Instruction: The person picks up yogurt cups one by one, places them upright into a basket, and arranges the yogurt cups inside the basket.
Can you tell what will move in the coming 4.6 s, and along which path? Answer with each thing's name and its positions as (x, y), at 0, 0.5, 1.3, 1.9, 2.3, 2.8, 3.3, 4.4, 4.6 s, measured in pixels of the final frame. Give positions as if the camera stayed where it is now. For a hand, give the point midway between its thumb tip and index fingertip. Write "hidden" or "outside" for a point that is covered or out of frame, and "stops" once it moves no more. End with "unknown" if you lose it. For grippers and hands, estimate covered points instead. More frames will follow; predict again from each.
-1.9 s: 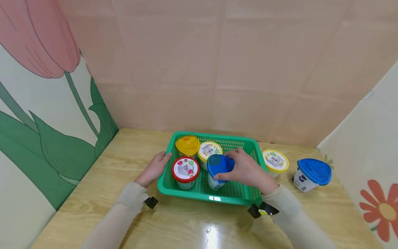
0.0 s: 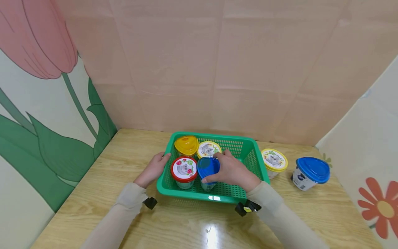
right hand: (215, 169) (220, 165) (240, 159) (263, 158) (277, 158) (282, 159) (282, 160) stops

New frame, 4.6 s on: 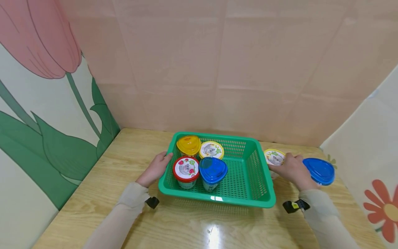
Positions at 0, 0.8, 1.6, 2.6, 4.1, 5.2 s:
yogurt cup with round yellow-rimmed white lid: (274, 161) (274, 161) (276, 159) (277, 158) (280, 154) (281, 150)
right hand: (284, 163) (284, 164) (288, 162) (289, 161) (293, 157) (295, 153)

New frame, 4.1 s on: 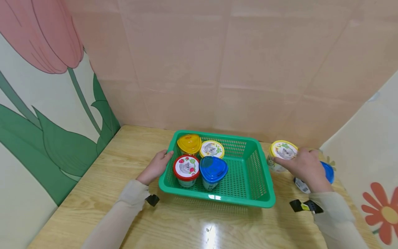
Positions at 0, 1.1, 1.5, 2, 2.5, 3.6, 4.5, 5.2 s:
yogurt cup with round yellow-rimmed white lid: (282, 154) (283, 151) (283, 150) (283, 149) (282, 149) (273, 147) (264, 147) (254, 148)
right hand: (293, 158) (296, 155) (296, 154) (296, 153) (295, 152) (287, 148) (277, 147) (267, 146)

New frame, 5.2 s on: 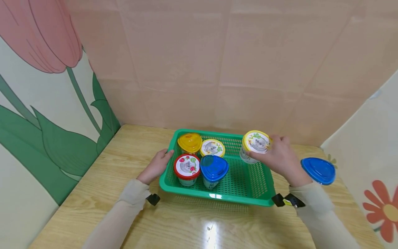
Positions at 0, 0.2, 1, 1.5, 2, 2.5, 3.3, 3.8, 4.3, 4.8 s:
yogurt cup with round yellow-rimmed white lid: (255, 147) (254, 147) (244, 153) (241, 154) (239, 154) (238, 157) stops
right hand: (268, 145) (267, 145) (256, 152) (252, 154) (249, 157) (249, 155) (247, 159) (247, 159) (248, 157) (257, 145)

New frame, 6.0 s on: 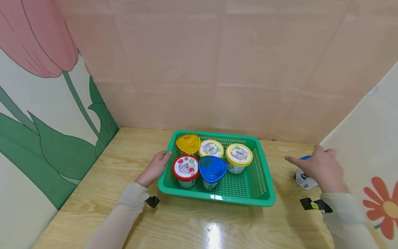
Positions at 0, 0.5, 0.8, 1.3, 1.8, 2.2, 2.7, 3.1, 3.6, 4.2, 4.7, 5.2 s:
yogurt cup with blue triangular lid: (308, 174) (308, 174) (311, 173) (310, 170) (310, 171) (310, 170) (310, 170) (310, 170) (309, 170) (307, 169) (305, 168) (303, 165)
right hand: (310, 155) (322, 161) (325, 164) (326, 166) (326, 166) (327, 166) (327, 166) (327, 166) (327, 167) (324, 166) (322, 165) (320, 161)

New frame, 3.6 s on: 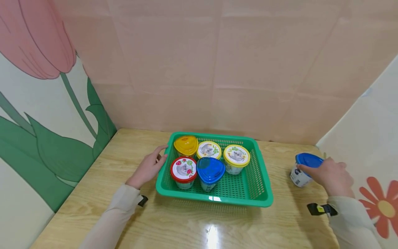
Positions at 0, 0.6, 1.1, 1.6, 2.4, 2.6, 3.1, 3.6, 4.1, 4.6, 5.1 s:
yogurt cup with blue triangular lid: (305, 170) (303, 169) (300, 168) (299, 164) (297, 157) (296, 156) (288, 156) (275, 160) (269, 161) (262, 165) (257, 170)
right hand: (323, 167) (320, 166) (318, 165) (316, 161) (313, 155) (312, 153) (302, 151) (289, 155) (277, 155) (274, 161) (268, 165)

